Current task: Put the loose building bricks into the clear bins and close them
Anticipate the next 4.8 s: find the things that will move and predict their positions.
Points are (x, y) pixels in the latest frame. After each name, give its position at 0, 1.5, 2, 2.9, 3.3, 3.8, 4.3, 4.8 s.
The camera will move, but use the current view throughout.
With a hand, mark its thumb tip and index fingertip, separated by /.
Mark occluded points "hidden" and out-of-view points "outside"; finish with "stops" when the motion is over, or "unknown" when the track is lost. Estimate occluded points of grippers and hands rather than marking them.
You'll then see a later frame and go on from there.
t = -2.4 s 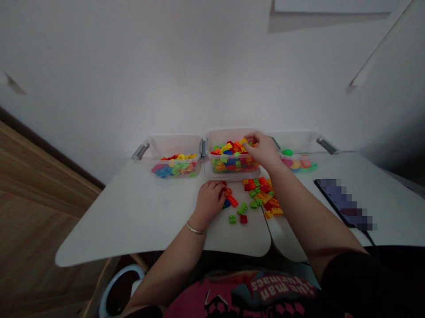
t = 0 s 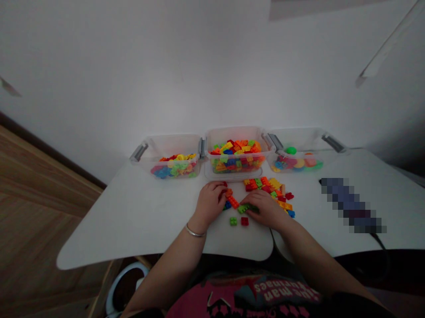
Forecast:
light green brick: (243, 208) (236, 144) (237, 147) (237, 147) (237, 147) (237, 147) (237, 147) hidden
small orange brick: hidden hidden (230, 196) (230, 196) (234, 190) (241, 187) (256, 156) (237, 143)
right hand: (248, 210)/(241, 207) (238, 148)/(241, 144) (245, 165)/(241, 162) (238, 194)/(230, 188) (236, 193)/(231, 191) (241, 190)/(236, 186) (256, 156)/(260, 156) (235, 144)/(237, 144)

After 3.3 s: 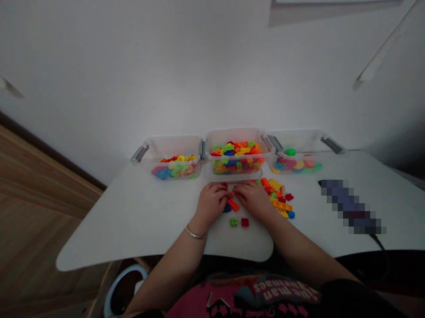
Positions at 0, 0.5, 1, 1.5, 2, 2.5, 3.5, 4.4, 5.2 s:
small orange brick: (234, 191) (242, 188) (257, 157) (237, 144) (239, 145) hidden hidden hidden hidden
right hand: (237, 194)/(232, 192) (241, 191)/(237, 187) (256, 157)/(261, 157) (235, 145)/(238, 145) (235, 147)/(233, 146) (264, 170)/(261, 167) (272, 189)/(276, 178) (270, 188)/(270, 176) (276, 181)/(285, 183)

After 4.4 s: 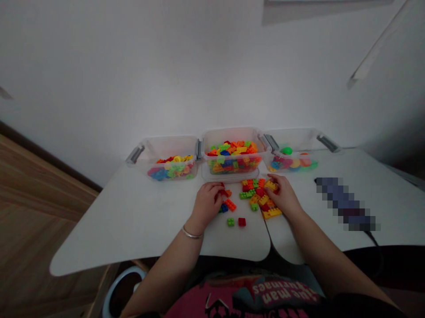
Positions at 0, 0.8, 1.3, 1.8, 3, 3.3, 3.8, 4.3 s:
long yellow brick: (271, 185) (277, 181) (278, 154) (247, 146) (245, 151) stops
small red brick: (283, 193) (283, 193) (283, 193) (283, 193) (283, 193) (284, 189) (283, 190) (282, 170)
right hand: (266, 187)/(267, 176) (272, 181)/(281, 182) (275, 156)/(275, 150) (245, 147)/(243, 146) (278, 189)/(275, 185) (290, 194)/(279, 187) (282, 193)/(275, 188) (281, 171)/(285, 167)

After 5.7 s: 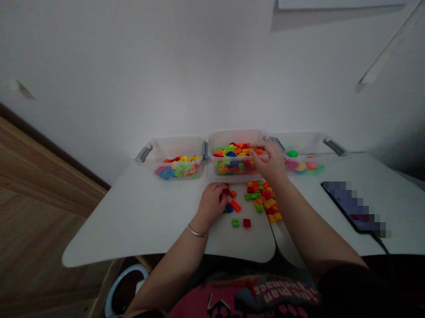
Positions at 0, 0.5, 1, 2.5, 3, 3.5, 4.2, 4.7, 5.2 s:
small orange brick: (233, 193) (234, 194) (238, 194) (241, 148) hidden hidden hidden hidden hidden
square red brick: (247, 223) (247, 223) (247, 223) (247, 223) (247, 223) (247, 212) (252, 160) (228, 143) (231, 144)
right hand: (253, 152)/(250, 149) (236, 198)/(230, 195) (238, 196)/(236, 195) (243, 153)/(242, 147) (248, 228)/(243, 214) (246, 214)/(243, 211) (254, 163)/(258, 162) (228, 143)/(228, 144) (228, 146)/(226, 141)

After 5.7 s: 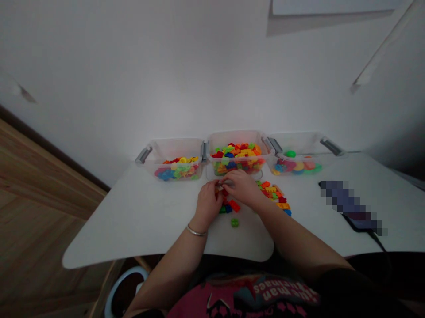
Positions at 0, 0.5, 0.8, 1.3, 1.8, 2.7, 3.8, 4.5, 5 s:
small red brick: (226, 188) (228, 190) (232, 188) (234, 188) (238, 189) (250, 142) (245, 146) stops
square red brick: (225, 193) (227, 193) (230, 194) (232, 195) (232, 195) (232, 195) (231, 195) (232, 191) (219, 184)
left hand: (218, 193)/(220, 182) (219, 195)/(224, 186) (219, 196)/(226, 190) (220, 195)/(226, 187) (220, 196)/(226, 190) (220, 196)/(225, 189) (221, 196)/(225, 187) (229, 197)/(232, 188) (220, 188)/(221, 182)
right hand: (225, 185)/(222, 183) (229, 193)/(227, 190) (232, 196)/(234, 192) (238, 190)/(231, 184) (240, 192)/(238, 190) (248, 144)/(250, 143) (234, 197)/(228, 192) (235, 194)/(233, 189) (235, 204)/(231, 195)

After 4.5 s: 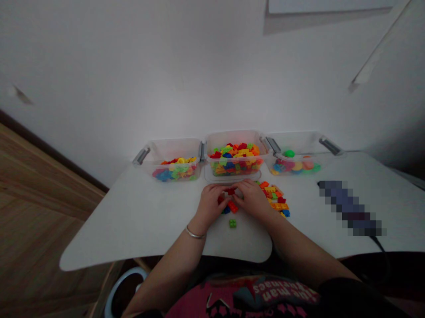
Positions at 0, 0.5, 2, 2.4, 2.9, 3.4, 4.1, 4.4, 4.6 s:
square red brick: (230, 192) (217, 185) (216, 154) (212, 154) (212, 154) (212, 154) hidden hidden hidden
long orange brick: (232, 207) (231, 206) (231, 202) (232, 202) (232, 201) (231, 199) (213, 141) (221, 143) (221, 147)
left hand: (227, 198)/(230, 189) (218, 189)/(219, 182) (218, 155)/(219, 149) (224, 199)/(225, 196) (225, 199)/(227, 196) (228, 203)/(228, 199) (212, 146)/(210, 140) (219, 147)/(217, 143) (223, 147)/(218, 146)
right hand: (234, 195)/(231, 190) (233, 205)/(229, 196) (231, 204)/(229, 199) (233, 204)/(230, 200) (234, 203)/(231, 199) stops

